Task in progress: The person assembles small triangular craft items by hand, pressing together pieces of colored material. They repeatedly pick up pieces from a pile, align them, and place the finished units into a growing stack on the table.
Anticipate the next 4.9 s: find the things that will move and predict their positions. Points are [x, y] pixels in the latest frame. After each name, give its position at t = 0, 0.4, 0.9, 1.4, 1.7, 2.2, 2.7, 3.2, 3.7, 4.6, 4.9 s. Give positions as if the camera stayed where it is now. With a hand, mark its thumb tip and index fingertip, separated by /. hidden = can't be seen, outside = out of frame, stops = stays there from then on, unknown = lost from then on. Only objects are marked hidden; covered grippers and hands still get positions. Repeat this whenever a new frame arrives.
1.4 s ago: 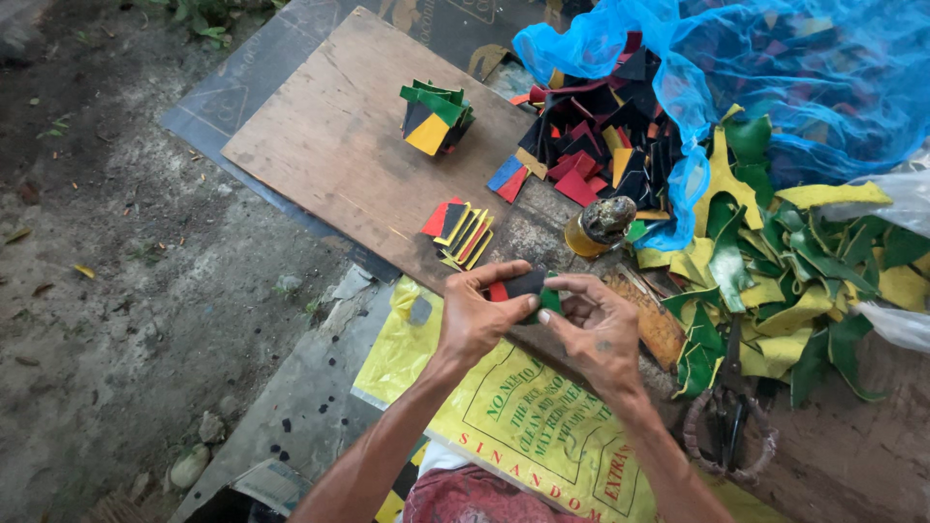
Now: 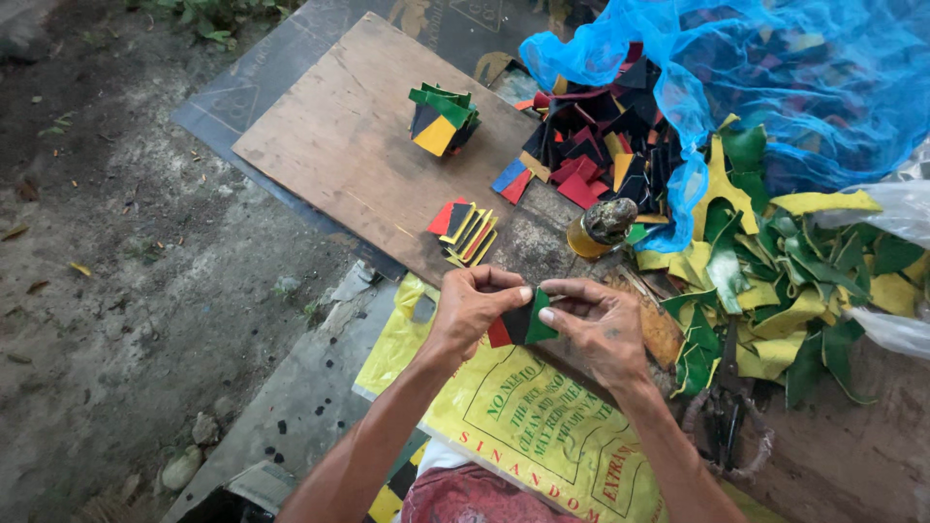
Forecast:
red, black and green patch: [520, 323] [520, 321] [525, 323] [523, 325] [521, 325] [520, 324] [522, 310] [523, 309] [522, 304] [523, 325] [523, 314]
left hand: [525, 293]/[521, 283] [523, 293]/[520, 283] [527, 295]/[523, 285] [525, 296]/[521, 287] [525, 296]/[520, 288] [524, 296]/[518, 285] [525, 291]/[519, 274] [528, 291]/[519, 269] [521, 288]/[514, 274] [519, 287]/[516, 296] [508, 277]/[507, 288]
right hand: [545, 315]/[546, 287] [547, 316]/[549, 286] [550, 296]/[554, 270] [552, 297]/[557, 274] [548, 298]/[554, 276] [543, 297]/[549, 272] [548, 299]/[555, 267] [545, 300]/[563, 267] [547, 293]/[549, 266] [528, 312]/[546, 262] [526, 313]/[548, 271]

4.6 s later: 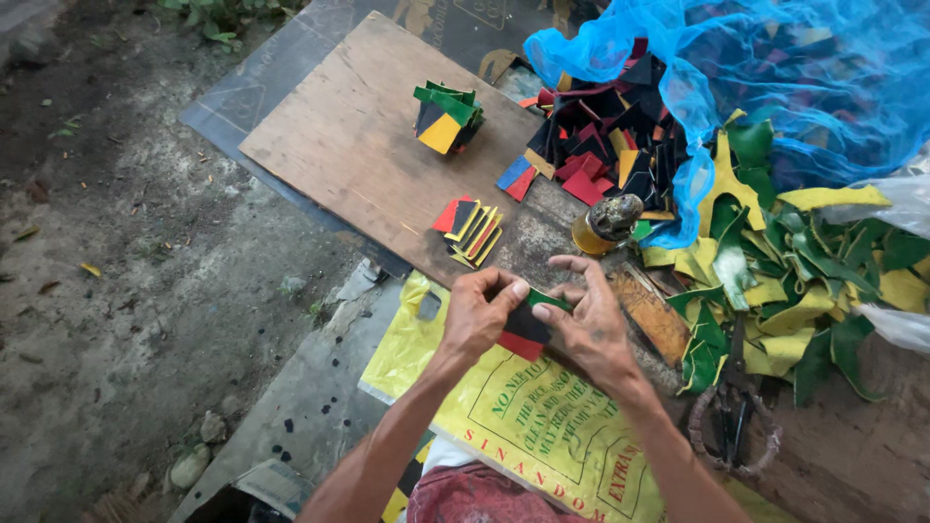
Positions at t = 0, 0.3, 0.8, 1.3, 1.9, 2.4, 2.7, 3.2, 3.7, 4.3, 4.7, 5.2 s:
red, black and green patch: [529, 323] [528, 311] [445, 128] [451, 120] [439, 119] stops
red and black piece: [455, 216] [455, 216] [455, 216] [455, 216] [463, 216] [467, 208] [450, 203] [462, 252] [512, 298] [529, 300] [497, 280] [546, 307]
green strip with yellow backing: hidden hidden hidden hidden [469, 217] [474, 206] [440, 179] [474, 238] [528, 313] [553, 307] [571, 282] [568, 280]
left hand: [524, 285]/[522, 293] [513, 275]/[512, 285] [424, 96]/[424, 113] [430, 81]/[423, 76] [449, 242]/[455, 213] [449, 213]/[455, 202] [418, 171]/[421, 157] [458, 216]/[461, 204] [520, 296]/[521, 279] [538, 291]/[530, 264] [494, 258]/[494, 248] [559, 289]/[558, 283]
right hand: [534, 309]/[552, 259] [532, 311]/[554, 268] [568, 293]/[582, 258] [572, 295]/[577, 273] [497, 244]/[481, 205] [493, 235]/[480, 207] [462, 229]/[462, 220] [499, 239]/[495, 225] [535, 310]/[530, 274] [558, 303]/[562, 274] [588, 294]/[592, 272] [567, 314]/[584, 279]

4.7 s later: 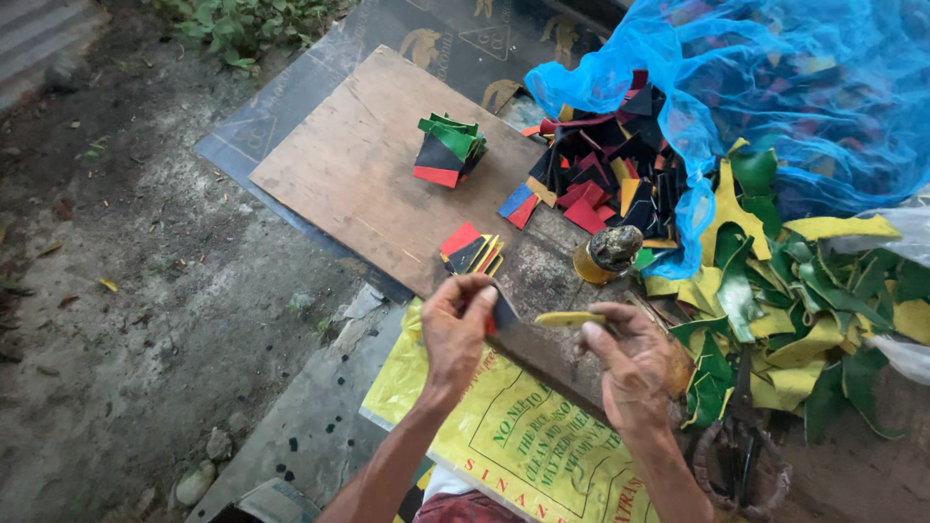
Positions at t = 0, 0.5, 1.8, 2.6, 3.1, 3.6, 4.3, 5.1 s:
red and black piece: [497, 312] [546, 341] [534, 287] stops
green strip with yellow backing: [570, 318] [566, 317] [585, 290] [573, 283] [569, 285] [566, 289] stops
left hand: [493, 293]/[494, 282] [557, 325]/[557, 319] [546, 314]/[545, 281] [548, 308]/[545, 266] [547, 309]/[542, 267] [540, 303]/[524, 244] [508, 261]/[523, 242] [547, 312]/[545, 268]
right hand: [587, 330]/[591, 308] [566, 351]/[583, 316] [583, 316]/[588, 295] [570, 308]/[579, 280] [569, 311]/[575, 283] [564, 317]/[586, 270] [600, 299]/[593, 287] [567, 325]/[573, 282]

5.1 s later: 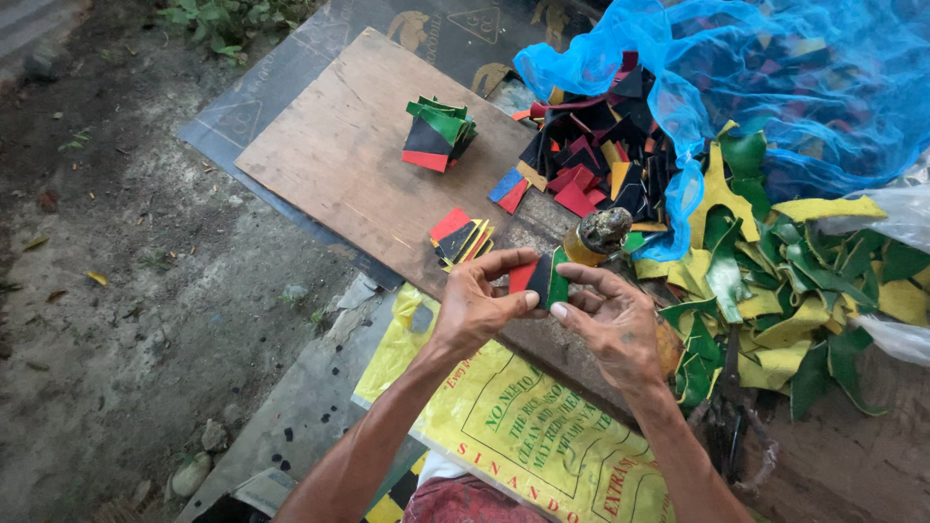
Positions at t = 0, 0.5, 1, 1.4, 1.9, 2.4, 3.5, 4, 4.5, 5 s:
red and black piece: [529, 278] [527, 277] [529, 279] [529, 276] [528, 278] [529, 278] [528, 288] [528, 295] stops
green strip with yellow backing: [558, 279] [560, 278] [558, 282] [558, 279] [557, 279] [556, 279] [555, 292] [552, 307] [551, 312] [547, 314]
left hand: [536, 298]/[535, 254] [533, 293]/[533, 250] [536, 295]/[536, 252] [535, 293]/[534, 249] [536, 295]/[535, 251] [538, 307]/[533, 253] [537, 306]/[532, 267] [536, 313]/[535, 277] stops
right hand: [557, 310]/[562, 267] [560, 310]/[566, 268] [558, 311]/[562, 267] [559, 308]/[564, 265] [556, 308]/[562, 265] [557, 309]/[562, 267] [549, 313]/[558, 277] [553, 319]/[557, 284] stops

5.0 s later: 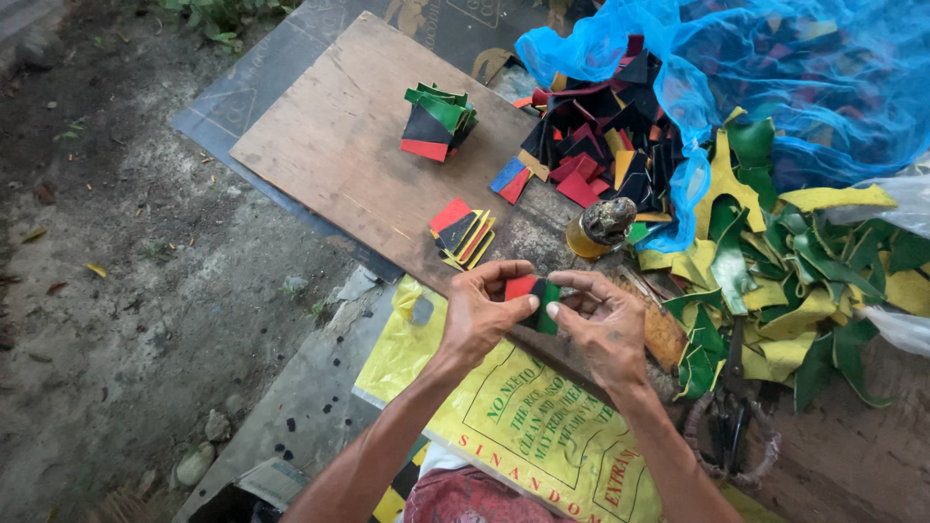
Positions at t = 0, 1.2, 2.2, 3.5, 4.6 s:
red and black piece: [525, 293] [524, 307] [521, 320] [521, 299] [550, 319]
green strip with yellow backing: [548, 307] [551, 309] [550, 320] [551, 292] [568, 299]
orange-brown rectangular block: [661, 330] [661, 330] [661, 330] [661, 330] [653, 310]
left hand: [535, 301]/[531, 273] [534, 291]/[530, 278] [535, 298]/[527, 293] [534, 294]/[524, 275] [551, 292]/[538, 273]
right hand: [555, 308]/[557, 279] [560, 294]/[568, 281] [555, 298]/[568, 282] [545, 314]/[558, 277] [619, 349]/[637, 292]

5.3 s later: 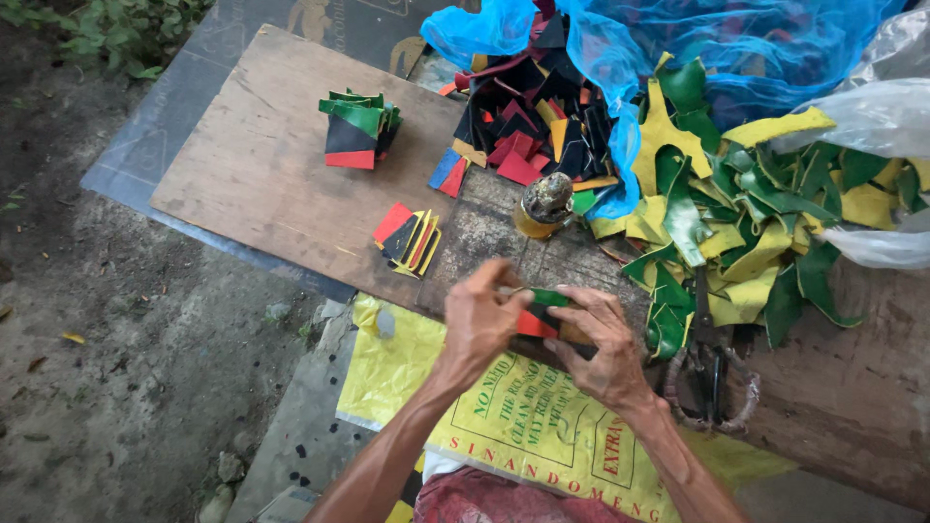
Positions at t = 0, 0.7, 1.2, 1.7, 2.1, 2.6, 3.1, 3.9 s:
red and black piece: [536, 321] [540, 315] [542, 312] [547, 310] [542, 311] [352, 170] [350, 160] [343, 135]
green strip with yellow backing: [549, 298] [548, 293] [548, 292] [553, 289] [554, 292] [347, 145] [346, 138] [343, 114]
orange-brown rectangular block: [573, 328] [565, 318] [559, 311] [568, 308] [559, 303] [539, 317] stops
left hand: [524, 296]/[512, 270] [495, 300]/[493, 262] [528, 342]/[529, 322] [519, 379]/[533, 333] [511, 314]/[499, 284] [339, 159]/[329, 143] [330, 150]/[321, 139] [344, 135]/[294, 112]
right hand: [549, 345]/[552, 310] [560, 339]/[556, 312] [558, 328]/[556, 307] [586, 298]/[580, 272] [566, 313]/[579, 284] [555, 314]/[565, 284] stops

